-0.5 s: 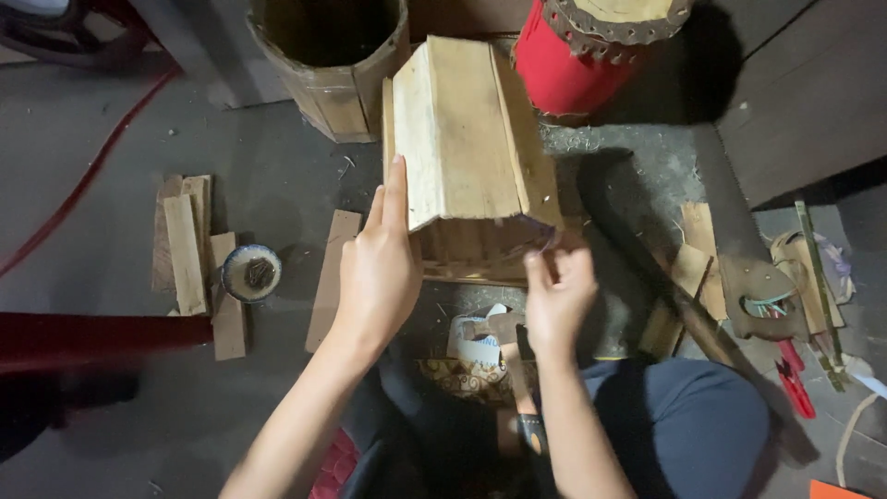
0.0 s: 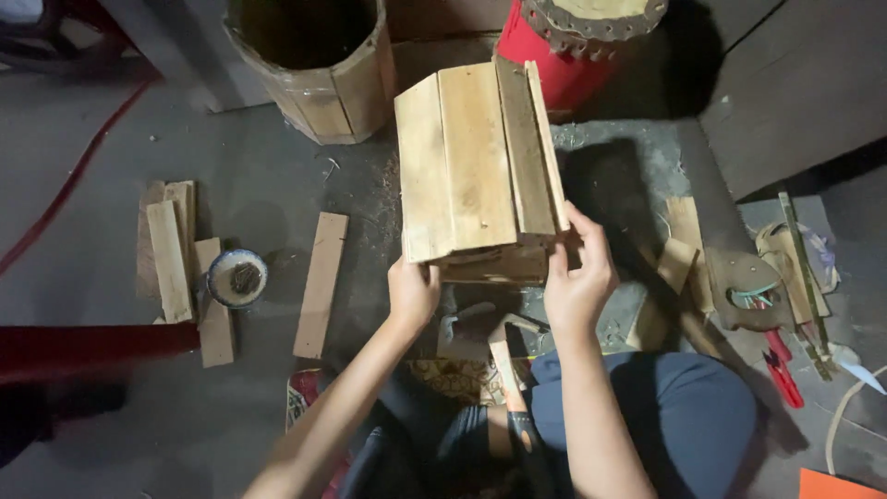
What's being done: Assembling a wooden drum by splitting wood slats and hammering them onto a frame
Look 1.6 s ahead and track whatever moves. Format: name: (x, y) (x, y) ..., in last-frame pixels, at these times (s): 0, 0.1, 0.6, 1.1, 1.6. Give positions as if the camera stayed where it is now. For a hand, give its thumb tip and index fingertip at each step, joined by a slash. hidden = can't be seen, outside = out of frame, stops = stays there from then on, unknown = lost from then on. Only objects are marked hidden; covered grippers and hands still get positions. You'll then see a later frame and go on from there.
wooden slat drum body: (480, 166) (477, 168) (500, 158) (490, 161) (489, 161)
claw hammer: (509, 374) (509, 374) (509, 374) (507, 373) (543, 305)
left hand: (429, 257)/(431, 261) (435, 259)/(428, 245) (439, 253)/(423, 184) (437, 257)/(411, 202) (437, 260)/(410, 201)
right hand: (555, 242)/(565, 205) (557, 243)/(566, 207) (566, 286)/(585, 270) (493, 363)/(496, 368) (514, 326)/(521, 319)

